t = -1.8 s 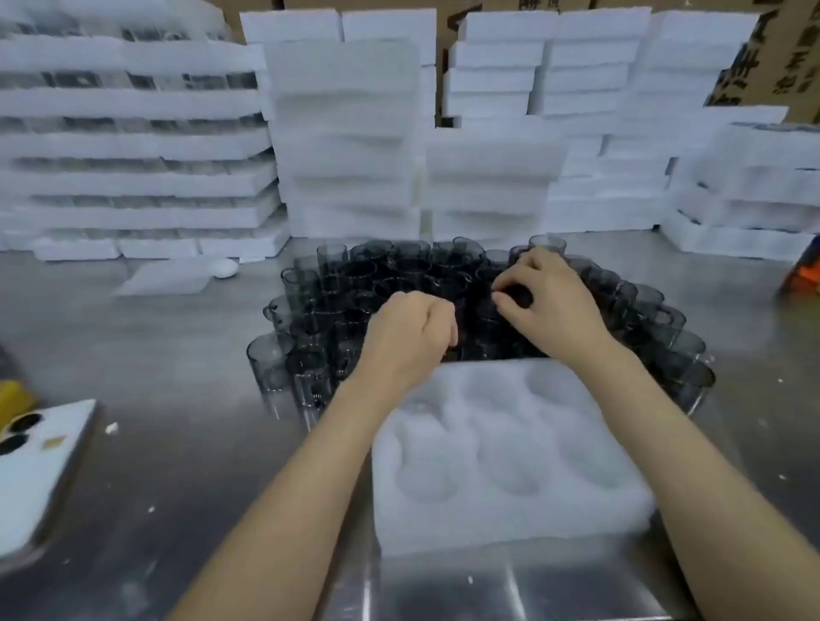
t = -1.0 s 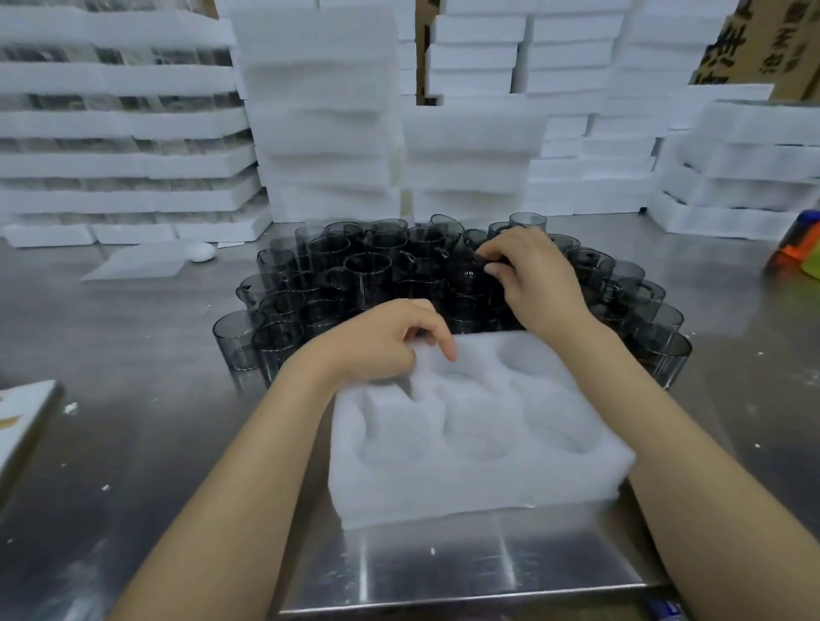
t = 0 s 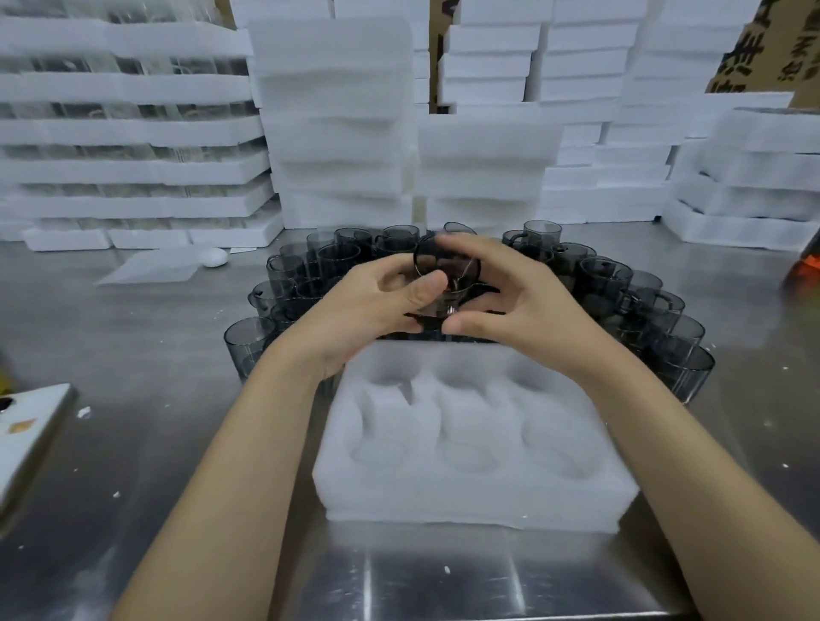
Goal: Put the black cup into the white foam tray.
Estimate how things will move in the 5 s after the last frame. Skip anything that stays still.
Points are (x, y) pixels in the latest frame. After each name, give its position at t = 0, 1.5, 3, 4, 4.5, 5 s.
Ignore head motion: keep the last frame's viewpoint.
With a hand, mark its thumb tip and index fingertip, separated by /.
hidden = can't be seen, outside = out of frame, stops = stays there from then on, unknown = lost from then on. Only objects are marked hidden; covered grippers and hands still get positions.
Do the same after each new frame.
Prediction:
white foam tray: (471, 433) (471, 433) (474, 407) stops
black glass cup: (445, 275) (391, 354) (399, 346) stops
black glass cup: (380, 283) (380, 283) (407, 287) (458, 289) (468, 293) (448, 314)
left hand: (453, 272)/(452, 263) (379, 339)/(364, 325) (407, 293)/(413, 281) (422, 303)/(431, 282) (429, 304)/(452, 255) (444, 321)/(461, 276)
right hand: (439, 323)/(433, 242) (416, 353)/(398, 348) (459, 383)/(415, 331) (466, 323)/(451, 256) (460, 311)/(496, 256) (450, 330)/(445, 272)

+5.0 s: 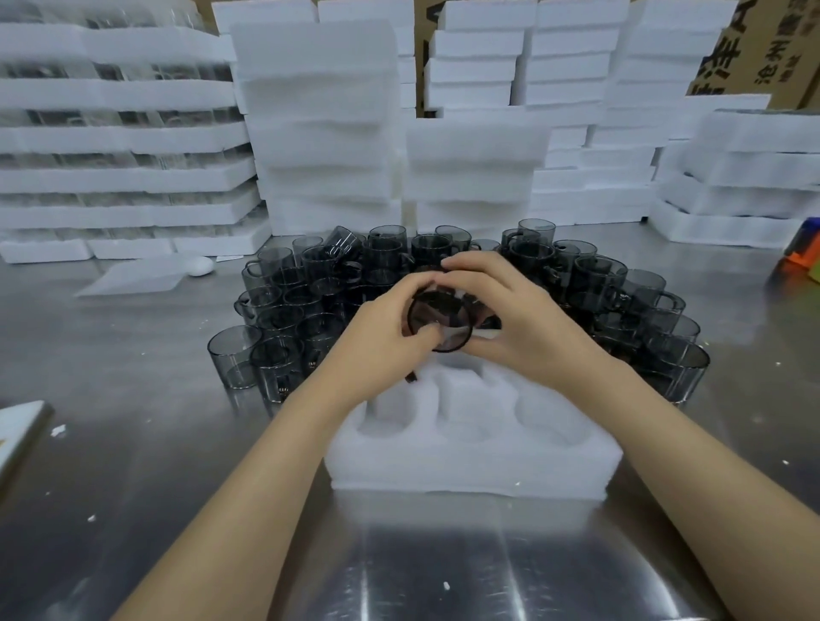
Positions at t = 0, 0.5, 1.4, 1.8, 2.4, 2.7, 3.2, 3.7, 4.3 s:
white foam tray: (470, 416) (470, 416) (470, 416) (470, 416) (446, 431) (451, 426) (464, 415) stops
black glass cup: (441, 318) (432, 327) (457, 332) (455, 338) (443, 350) (446, 349) (451, 346) (456, 348) (455, 352)
left hand: (437, 325)/(453, 279) (422, 310)/(431, 312) (251, 282)/(255, 255) (334, 306)/(324, 307) (352, 305)/(373, 302) (377, 314)/(416, 307) (405, 316)/(439, 313) (442, 314)/(445, 315) (434, 335)/(453, 315)
right hand: (443, 334)/(436, 275) (444, 329)/(416, 280) (445, 329)/(464, 339) (437, 361)/(446, 360) (449, 333)/(439, 317) (450, 331)/(444, 329) (447, 318)/(438, 315) (477, 358)/(471, 331) (459, 360)/(442, 329)

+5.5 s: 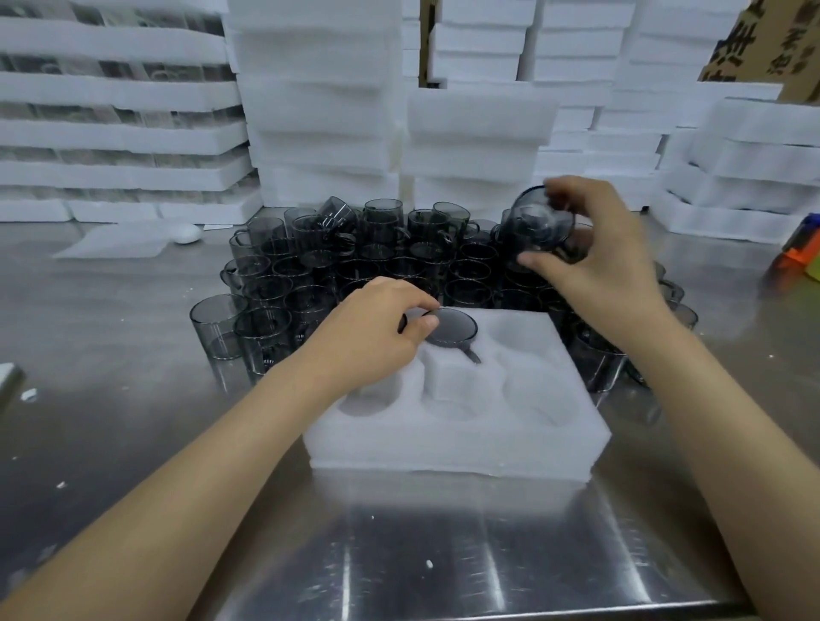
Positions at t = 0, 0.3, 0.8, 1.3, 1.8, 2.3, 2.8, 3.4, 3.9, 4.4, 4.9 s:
black glass cup: (538, 224) (470, 276) (459, 277) (451, 283) (420, 312) (422, 315) (515, 275) (524, 328) hidden hidden hidden
black glass cup: (311, 311) (311, 311) (311, 311) (311, 311) (311, 311) (311, 311) hidden hidden (311, 324) (310, 280) (465, 281)
left hand: (432, 310)/(440, 298) (437, 315)/(444, 272) (440, 316)/(436, 255) (442, 312)/(432, 227) (421, 297)/(430, 281) (412, 291)/(431, 286) (349, 238)/(372, 230) (366, 268)/(361, 279) (321, 297)/(314, 306) (305, 267)/(316, 272) (427, 269)/(438, 275)
right hand: (521, 252)/(541, 189) (461, 316)/(465, 229) (466, 303)/(457, 234) (465, 302)/(453, 238) (444, 314)/(412, 268) (444, 313)/(406, 271) (509, 274)/(483, 216) (493, 283)/(474, 286) (483, 321)/(448, 297) (481, 322)/(450, 295) (456, 320)/(460, 229)

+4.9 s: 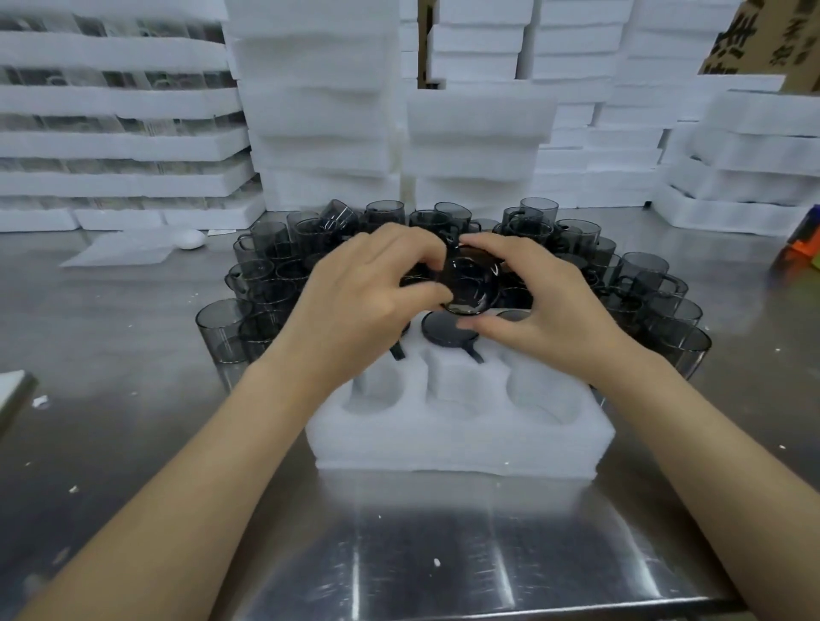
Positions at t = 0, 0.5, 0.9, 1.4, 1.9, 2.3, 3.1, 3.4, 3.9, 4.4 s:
black glass cup: (466, 280) (463, 290) (432, 313) (363, 372) (362, 372) (359, 379) (360, 383) (367, 380) stops
black glass cup: (270, 348) (270, 348) (270, 348) (270, 348) (293, 350) (319, 316) (375, 243) (390, 243) (432, 265) (453, 321)
left hand: (428, 269)/(440, 275) (435, 304)/(430, 255) (434, 329)/(452, 257) (315, 264)/(299, 285) (317, 326)/(303, 320) (333, 261)/(328, 252) (383, 247)/(386, 235) (377, 258)/(388, 260) (398, 254)/(406, 270) (291, 227)/(320, 220)
right hand: (459, 319)/(460, 228) (466, 317)/(457, 239) (453, 323)/(439, 284) (362, 361)/(360, 361) (371, 399)/(393, 404) (355, 409)/(385, 417) (359, 404)/(370, 412) (447, 246)/(444, 263) (434, 300)/(430, 214) (421, 301)/(437, 293)

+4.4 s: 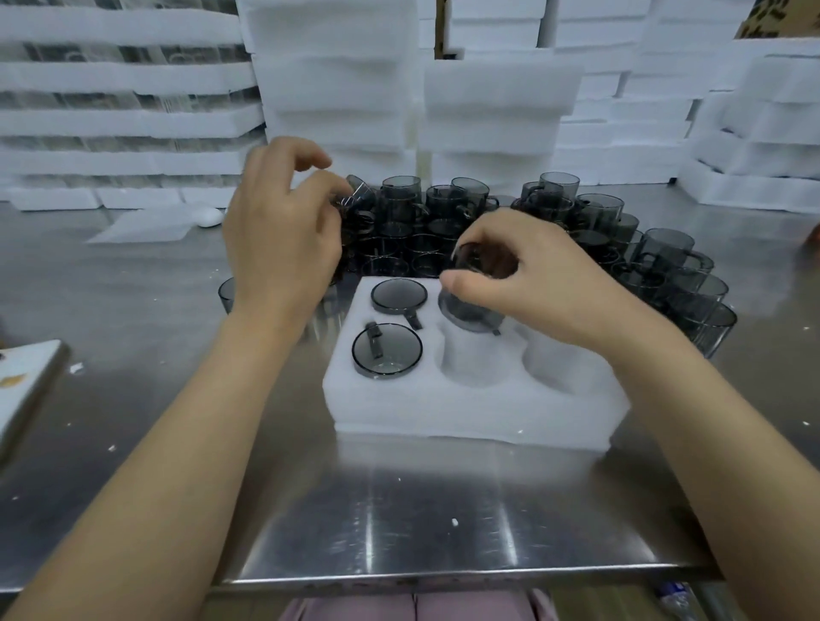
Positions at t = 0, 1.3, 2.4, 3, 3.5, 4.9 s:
black glass cup: (473, 291) (471, 356) (471, 356) (471, 356) (471, 356) (468, 369)
black glass cup: (228, 294) (316, 215) (447, 236) (563, 327) (569, 351) hidden
left hand: (311, 198)/(340, 191) (344, 232)/(301, 166) (435, 283)/(462, 197) (410, 247)/(419, 189) (412, 248)/(439, 217) (377, 294)/(343, 330)
right hand: (441, 271)/(457, 265) (442, 267)/(422, 219) (453, 284)/(430, 182) (513, 300)/(565, 309) (505, 331)/(531, 313) (443, 359)/(435, 328)

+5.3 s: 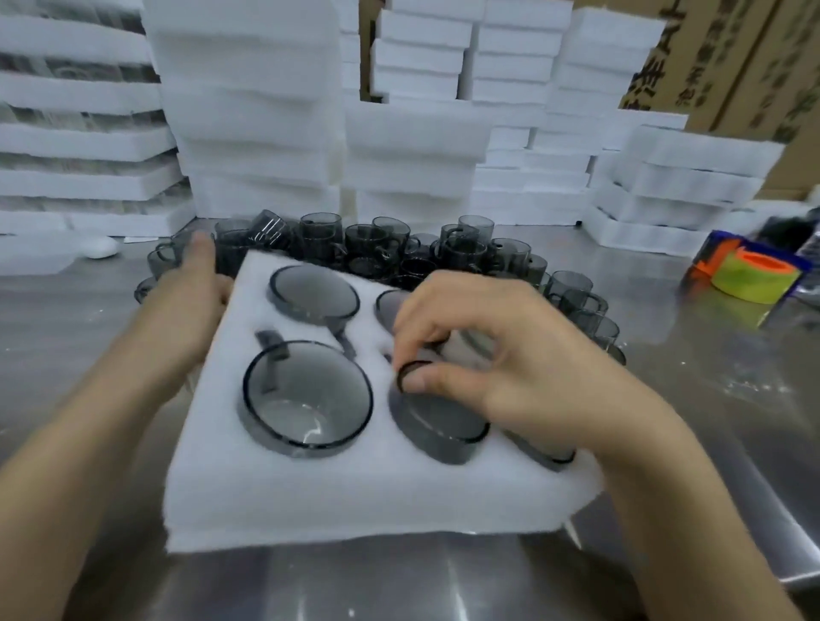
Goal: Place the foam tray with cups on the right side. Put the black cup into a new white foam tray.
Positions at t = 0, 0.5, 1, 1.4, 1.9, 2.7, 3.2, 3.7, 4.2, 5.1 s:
white foam tray: (378, 407) (636, 222) (621, 278) (582, 253) (524, 229) stops
white foam tray: (418, 129) (418, 129) (418, 129) (418, 129) (418, 129) (401, 110) (402, 212) (404, 409) (417, 414) (427, 398)
black glass cup: (314, 294) (608, 176) (592, 250) (545, 231) (492, 217) (489, 214) stops
black glass cup: (400, 311) (644, 198) (625, 265) (574, 241) (521, 222) stops
black glass cup: (534, 324) (609, 300) (660, 284) (608, 255) (553, 232) stops
black glass cup: (307, 397) (642, 164) (622, 245) (567, 225) (507, 210) (505, 207) stops
black glass cup: (439, 410) (578, 315) (655, 263) (600, 238) (536, 219) (534, 216) stops
black glass cup: (545, 446) (593, 344) (622, 285) (637, 252) (569, 228) (567, 224) stops
left hand: (231, 262)/(234, 332) (369, 325)/(355, 363) (371, 335)/(349, 376) (369, 338)/(348, 378) (393, 340)/(363, 370) (392, 330)/(363, 361) (282, 295)/(292, 333) (317, 312)/(333, 332) (322, 341)/(319, 329) (306, 327)/(313, 327)
right hand: (398, 382)/(397, 370) (649, 196)/(650, 198) (628, 281)/(653, 268) (599, 278)/(603, 255) (562, 256)/(559, 234) (448, 138)/(458, 108) unknown

